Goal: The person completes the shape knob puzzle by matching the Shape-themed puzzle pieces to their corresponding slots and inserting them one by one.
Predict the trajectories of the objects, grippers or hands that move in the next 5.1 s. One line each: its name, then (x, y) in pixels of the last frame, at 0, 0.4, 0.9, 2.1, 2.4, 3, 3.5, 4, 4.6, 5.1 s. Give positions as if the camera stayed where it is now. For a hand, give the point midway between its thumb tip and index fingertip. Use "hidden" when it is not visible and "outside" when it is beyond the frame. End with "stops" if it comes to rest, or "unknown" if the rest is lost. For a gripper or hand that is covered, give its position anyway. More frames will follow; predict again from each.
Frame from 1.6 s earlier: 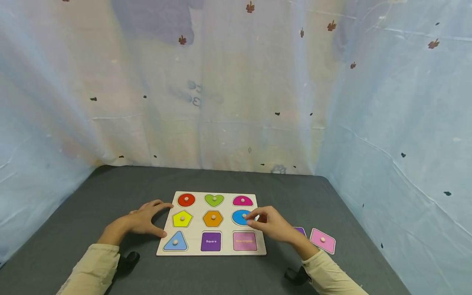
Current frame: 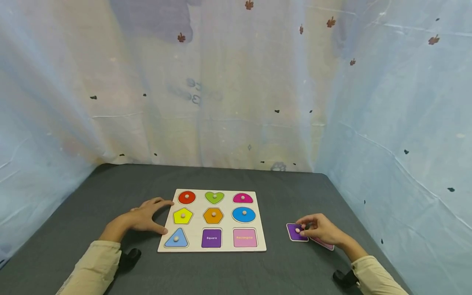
purple square puzzle piece: (297, 232) (297, 232) (297, 232) (287, 225) (281, 225) (267, 229) (256, 229) (246, 230) (232, 231) (224, 233)
right hand: (296, 231) (295, 233) (295, 232) (284, 226) (277, 225) (262, 229) (252, 230) (242, 231) (229, 233) (220, 235)

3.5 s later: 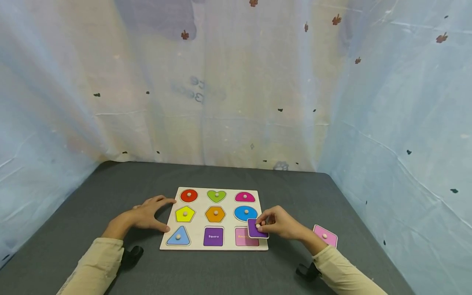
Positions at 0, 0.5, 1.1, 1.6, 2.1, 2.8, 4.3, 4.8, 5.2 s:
purple square puzzle piece: (258, 229) (248, 230) (234, 230) (226, 232) (216, 233) (213, 235) stops
right hand: (254, 229) (244, 230) (231, 232) (221, 233) (213, 234) (210, 237) (216, 229) (228, 226) (242, 225)

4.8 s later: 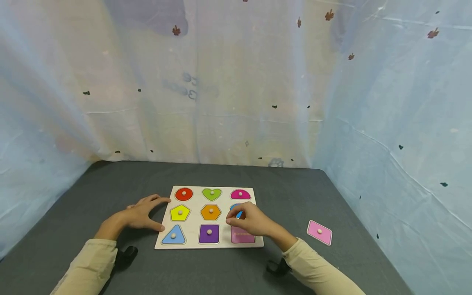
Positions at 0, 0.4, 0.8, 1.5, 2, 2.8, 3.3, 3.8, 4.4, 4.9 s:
right hand: (223, 224) (237, 223) (248, 221) (269, 222) (286, 222) (313, 227) (317, 233) stops

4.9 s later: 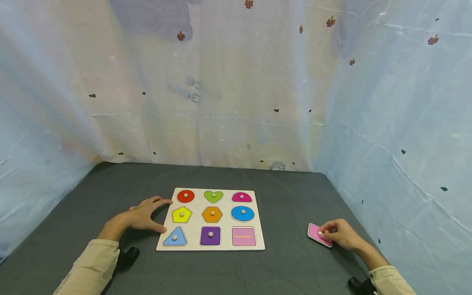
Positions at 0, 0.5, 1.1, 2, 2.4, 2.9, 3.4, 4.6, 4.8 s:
pink rectangle puzzle piece: (320, 235) (310, 230) (296, 224) (282, 222) (274, 223) (262, 223) (252, 226) (245, 236) (244, 236)
right hand: (316, 236) (307, 230) (293, 224) (278, 223) (270, 224) (259, 224) (248, 227) (240, 238) (241, 239)

